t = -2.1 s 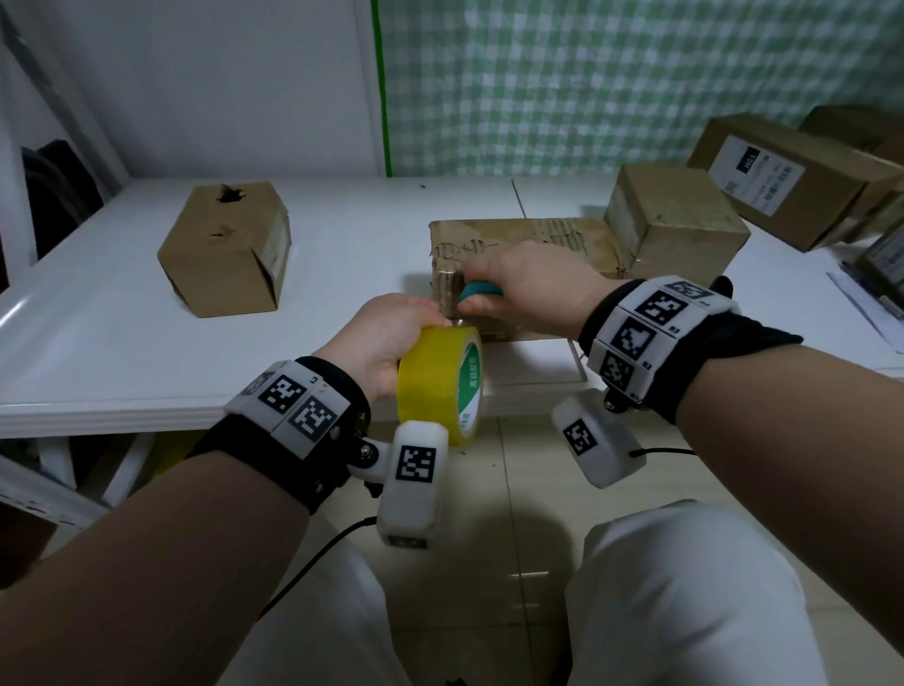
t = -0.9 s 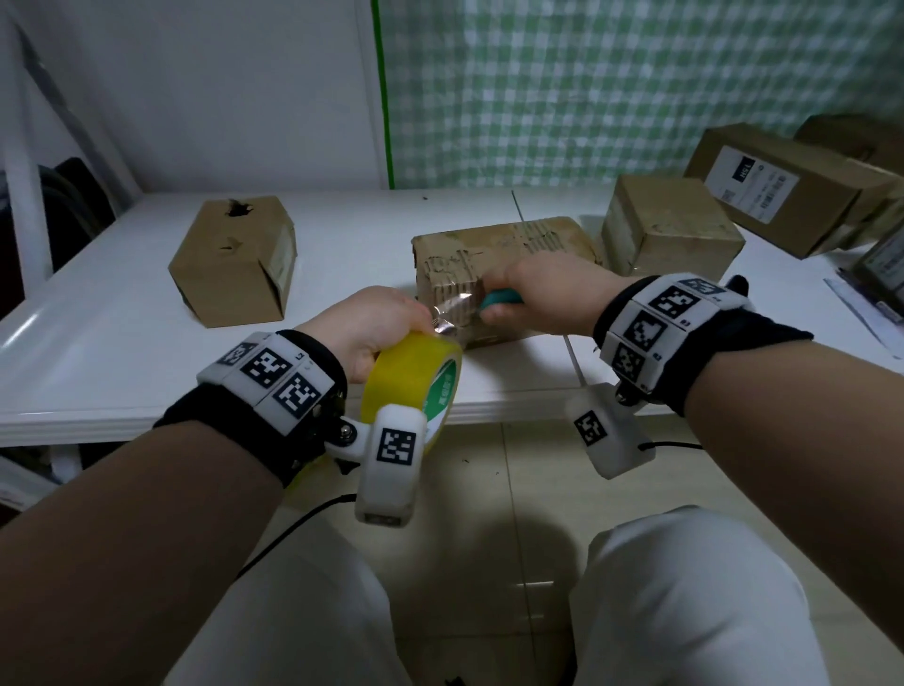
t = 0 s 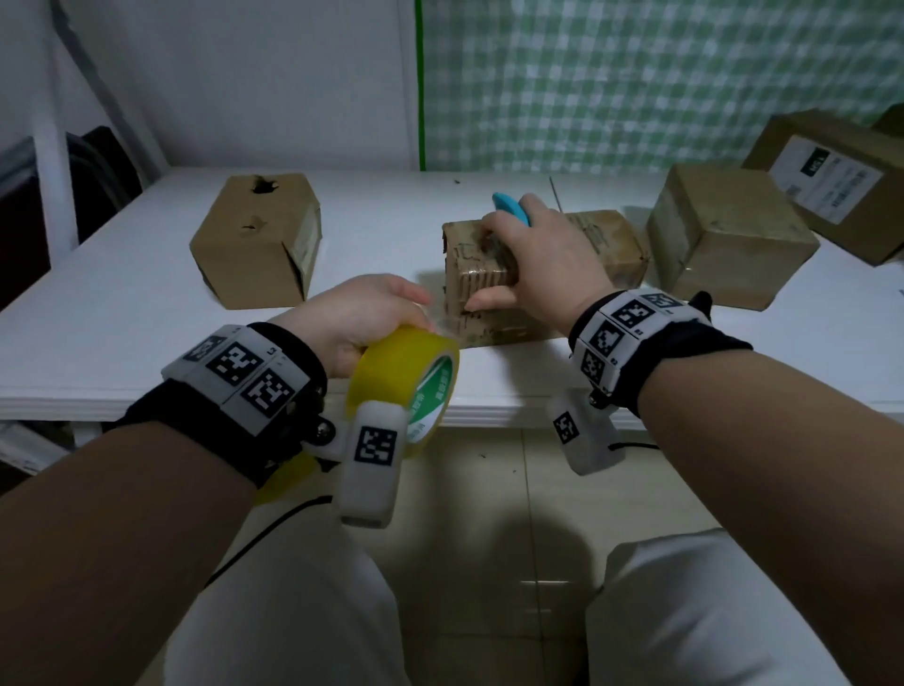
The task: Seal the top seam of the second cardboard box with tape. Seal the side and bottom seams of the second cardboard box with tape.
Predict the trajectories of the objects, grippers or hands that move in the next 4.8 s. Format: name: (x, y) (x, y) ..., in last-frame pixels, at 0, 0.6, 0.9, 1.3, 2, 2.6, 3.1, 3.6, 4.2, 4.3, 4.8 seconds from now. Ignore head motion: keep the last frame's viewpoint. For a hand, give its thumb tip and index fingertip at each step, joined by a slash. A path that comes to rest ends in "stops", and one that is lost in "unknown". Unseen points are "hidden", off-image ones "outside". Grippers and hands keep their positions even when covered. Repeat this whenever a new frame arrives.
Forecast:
yellow tape roll: (405, 382) (373, 339) (380, 340) (371, 336) (456, 258) (586, 208) (597, 236) (559, 236) (538, 231) stops
long printed cardboard box: (537, 276) (538, 278) (534, 280) (537, 316) stops
small teal cutter: (510, 208) (517, 207) (532, 204) (540, 219) (545, 256) (666, 109) (613, 128) (513, 162) (498, 151) (525, 139) (607, 191)
left hand: (437, 326)/(435, 301) (397, 267)/(408, 239) (405, 265)/(409, 246) (377, 260)/(373, 222) (425, 180)/(418, 155) (522, 179)/(527, 169) (464, 222)/(468, 227) (448, 250)/(446, 264) (440, 273)/(440, 287) (451, 281)/(450, 293) (454, 275)/(463, 266)
right hand: (463, 306)/(485, 231) (480, 312)/(494, 232) (502, 316)/(504, 202) (511, 329)/(511, 243) (468, 305)/(483, 263) (599, 235)/(608, 154) (591, 226)/(568, 155) (536, 222)/(496, 195) (512, 230)/(476, 187) (515, 228)/(493, 173) (548, 234)/(566, 226)

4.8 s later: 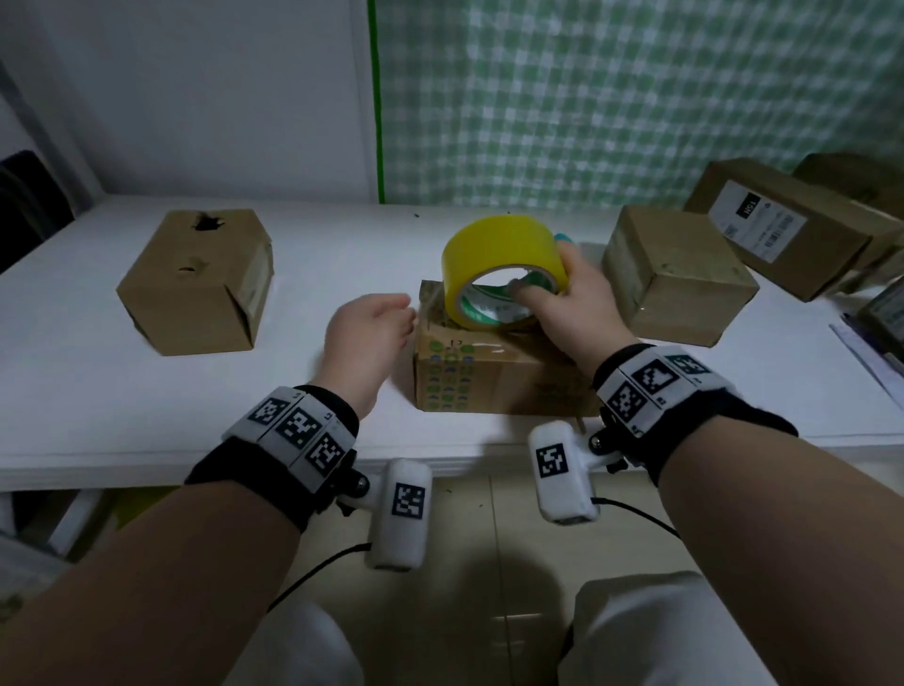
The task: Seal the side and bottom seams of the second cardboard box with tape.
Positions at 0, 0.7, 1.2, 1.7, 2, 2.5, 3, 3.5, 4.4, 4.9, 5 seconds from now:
yellow tape roll: (503, 274) (502, 274) (504, 275) (504, 275) (506, 276) (476, 289) (474, 293) (473, 292) (631, 306) (647, 307) (659, 303)
long printed cardboard box: (504, 356) (501, 360) (505, 362) (504, 365) (500, 367) (475, 383) (467, 385) (467, 384) (488, 373) stops
small teal cutter: (562, 239) hidden hidden hidden hidden hidden hidden (546, 231) (717, 221) (696, 201) (693, 196)
left hand: (412, 320)/(422, 310) (474, 352)/(470, 338) (481, 351)/(470, 340) (512, 367)/(491, 301) (493, 361)/(486, 297) (482, 386)/(458, 315) (483, 383)/(450, 312) (479, 384)/(448, 318) (532, 388)/(500, 323) (516, 374)/(510, 328) (520, 374)/(508, 328)
right hand: (506, 281)/(524, 271) (524, 276)/(528, 275) (519, 280)/(527, 274) (523, 265)/(535, 275) (524, 261)/(539, 274) (495, 272)/(512, 287) (506, 290)/(513, 292) (528, 291)/(511, 243) (678, 276)/(654, 231) (687, 261)/(652, 228) (695, 258)/(655, 228)

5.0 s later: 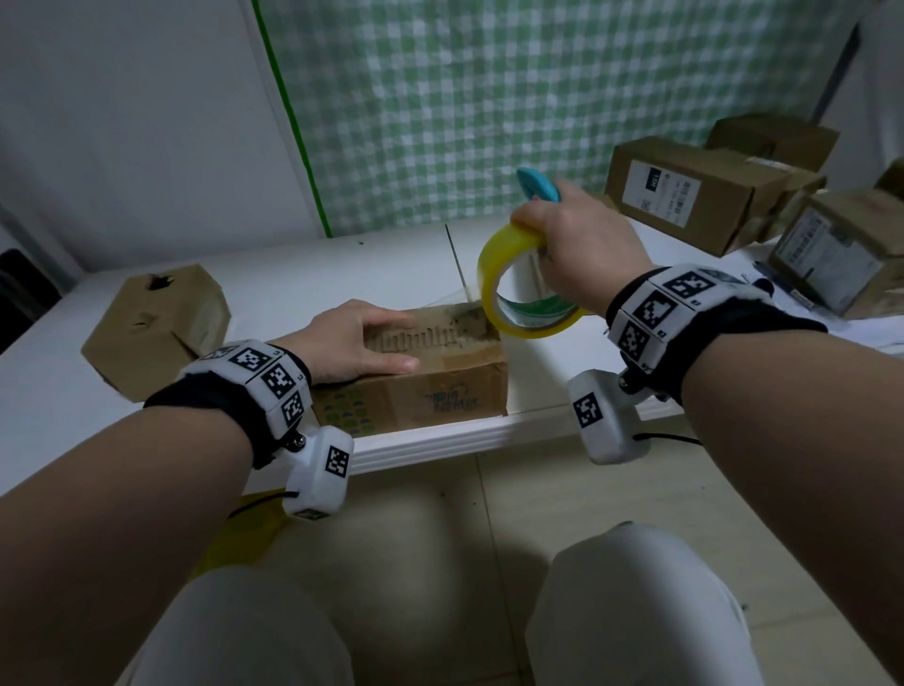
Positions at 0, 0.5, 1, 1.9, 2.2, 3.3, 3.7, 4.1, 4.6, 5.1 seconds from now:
yellow tape roll: (533, 280) (539, 301) (550, 327) (546, 341) (548, 348) (497, 362) (493, 358) (443, 179) (329, 177) (332, 174)
long printed cardboard box: (412, 368) (416, 367) (416, 367) (412, 365) (410, 358) (369, 352) (373, 348) (420, 335) (366, 338) (386, 331)
small teal cutter: (537, 185) (544, 213) (545, 250) (536, 259) (539, 263) (568, 305) (557, 342) (527, 177) (401, 183) (397, 165)
left hand: (419, 362)/(419, 326) (431, 359)/(417, 324) (427, 362)/(413, 322) (447, 370)/(380, 322) (513, 379)/(493, 320) (452, 407)/(458, 301) (452, 404)/(466, 320) (446, 291)/(430, 225) (391, 264)/(379, 236) (391, 288)/(364, 249)
right hand: (551, 236)/(517, 217) (558, 264)/(529, 242) (558, 294)/(536, 277) (561, 302)/(541, 292) (563, 308)/(541, 294) (532, 318)/(537, 314) (516, 385)/(523, 346) (449, 188)/(473, 187) (305, 214)/(330, 204) (322, 223)/(350, 201)

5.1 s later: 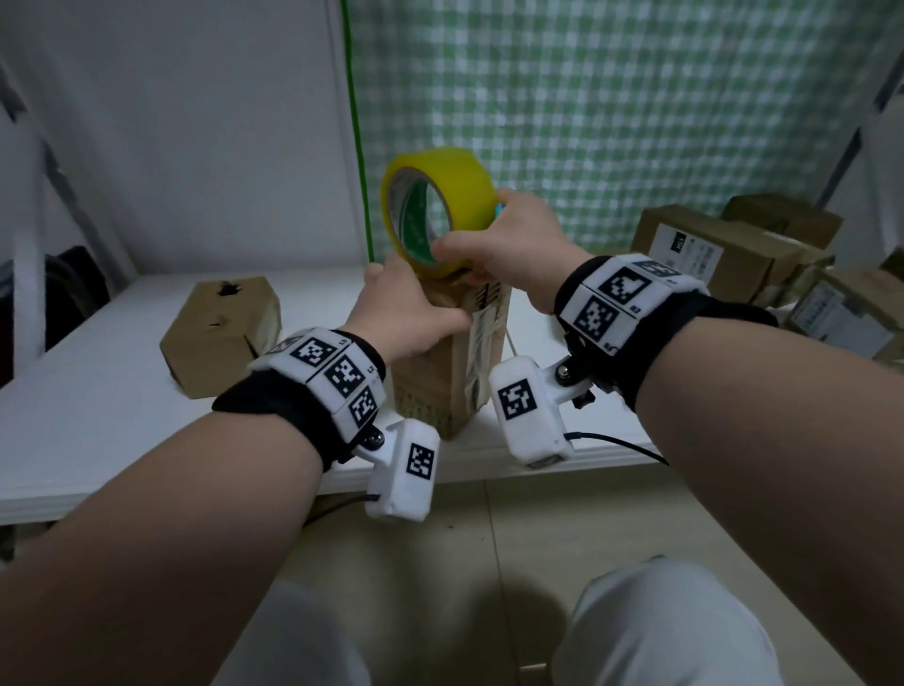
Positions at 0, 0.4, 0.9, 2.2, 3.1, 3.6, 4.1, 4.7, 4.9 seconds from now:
yellow tape roll: (438, 211) (446, 213) (502, 216) (534, 383) (433, 330) (440, 327) (574, 391) (573, 413) (567, 418)
long printed cardboard box: (452, 351) (456, 350) (453, 345) (456, 336) (424, 403) (431, 400) (438, 393) stops
small teal cutter: (499, 209) (505, 205) (563, 177) (580, 357) (482, 318) (490, 310) hidden hidden hidden
left hand: (467, 312)/(435, 276) (467, 317)/(426, 274) (466, 307)/(422, 305) (463, 306)/(430, 248) (425, 383)/(417, 339) (441, 381)/(418, 347) (443, 384)/(417, 341) (455, 377)/(418, 335) (516, 400)/(462, 339)
right hand: (426, 250)/(451, 235) (434, 248)/(453, 233) (499, 216)/(531, 202) (545, 393)/(562, 375) (451, 340)/(469, 322) (469, 323)/(470, 288) (587, 354)/(542, 323) (570, 377)/(533, 357) (552, 392)/(532, 379)

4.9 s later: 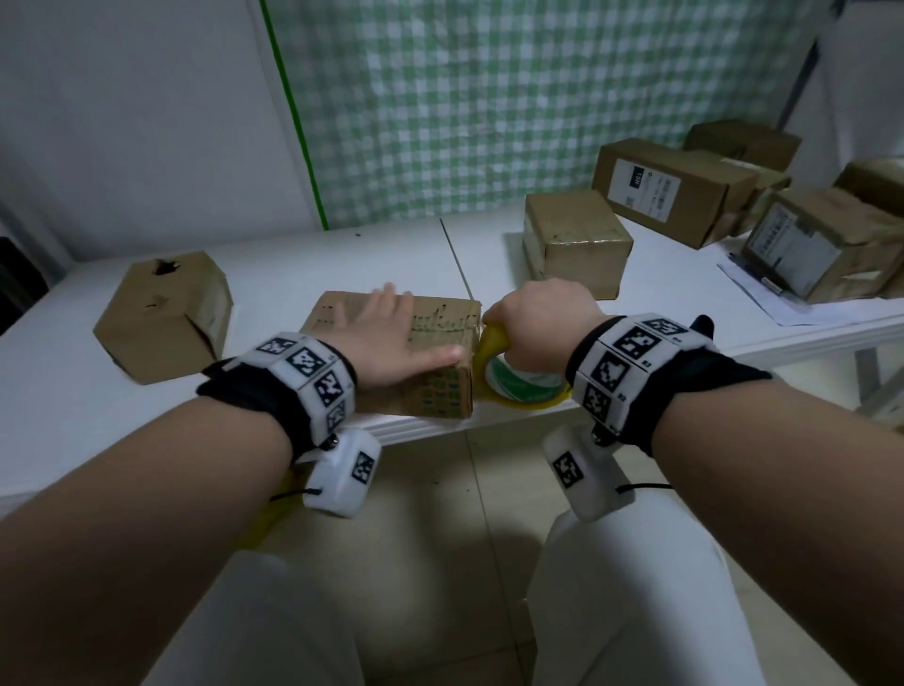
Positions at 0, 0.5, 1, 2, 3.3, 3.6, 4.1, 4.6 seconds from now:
yellow tape roll: (523, 365) (470, 424) (462, 449) (454, 468) (409, 496) (410, 492) (403, 489) (398, 499)
long printed cardboard box: (395, 354) (400, 331) (400, 336) (401, 329) (398, 353) stops
small teal cutter: hidden (507, 382) hidden hidden (481, 474) (483, 453) (435, 425) (393, 422)
left hand: (465, 351)/(413, 296) (412, 401)/(462, 321) (399, 396)/(449, 316) (449, 377)/(437, 300) (399, 452)/(405, 442) (400, 448)/(405, 440) (396, 440)/(405, 433) (388, 448)/(403, 435)
right hand: (504, 340)/(485, 329) (455, 424)/(471, 408) (457, 413)/(491, 435) (434, 426)/(467, 444) (452, 457)/(452, 451) (465, 430)/(459, 434) (420, 431)/(424, 420) (379, 426)/(395, 408)

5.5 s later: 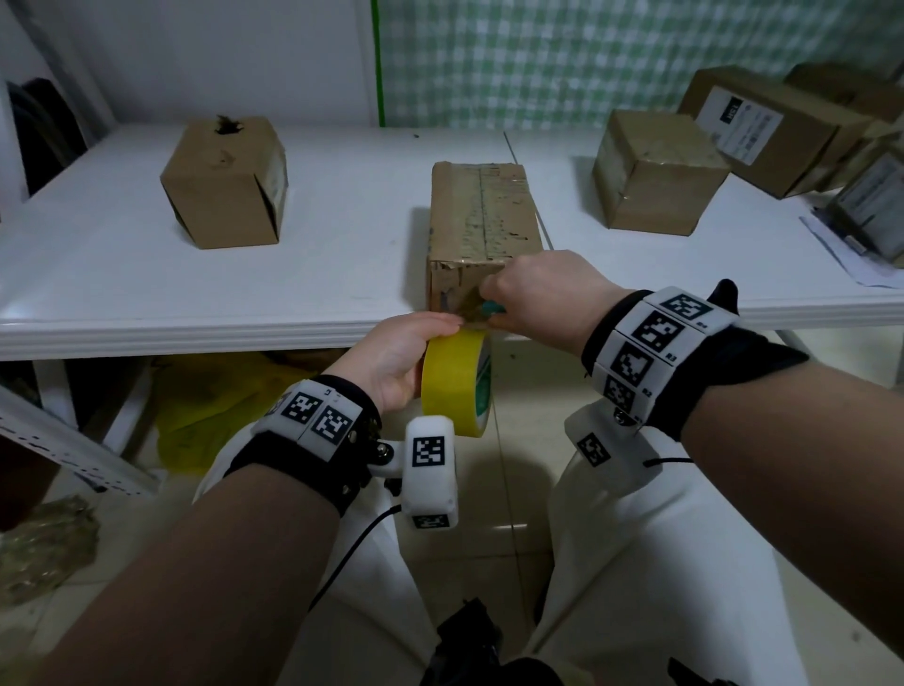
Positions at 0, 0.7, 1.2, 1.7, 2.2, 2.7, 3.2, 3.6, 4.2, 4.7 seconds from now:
yellow tape roll: (456, 380) (383, 368) (410, 268) (403, 277) (401, 275) (388, 262) (417, 267) (458, 231) (491, 183) (487, 172)
long printed cardboard box: (484, 236) (484, 236) (491, 235) (492, 233) (491, 232) (492, 230) (542, 207) (586, 177) (577, 131) (576, 119)
small teal cutter: (490, 307) (530, 274) (557, 251) (559, 228) (563, 206) (568, 179) (610, 153) (636, 136) (614, 120) (598, 109)
squarish taped cardboard box: (660, 171) (660, 171) (660, 171) (660, 171) (660, 171) (660, 171) (660, 171) (682, 145) (654, 102) (653, 97)
left hand: (459, 328)/(471, 324) (403, 313)/(403, 309) (443, 203)/(412, 195) (470, 229)/(426, 216) (471, 228)/(426, 219) (461, 210)/(429, 216) (455, 240)/(442, 216) (495, 194)/(478, 180) (512, 146)/(501, 135) (511, 144)/(507, 127)
right hand: (481, 306)/(487, 297) (590, 294)/(556, 302) (488, 268)/(541, 240) (483, 303)/(537, 247) (474, 275)/(537, 240) (469, 241)/(540, 191) (524, 237)/(573, 186) (556, 195)/(617, 146) (555, 147)/(592, 112) (586, 95)/(580, 94)

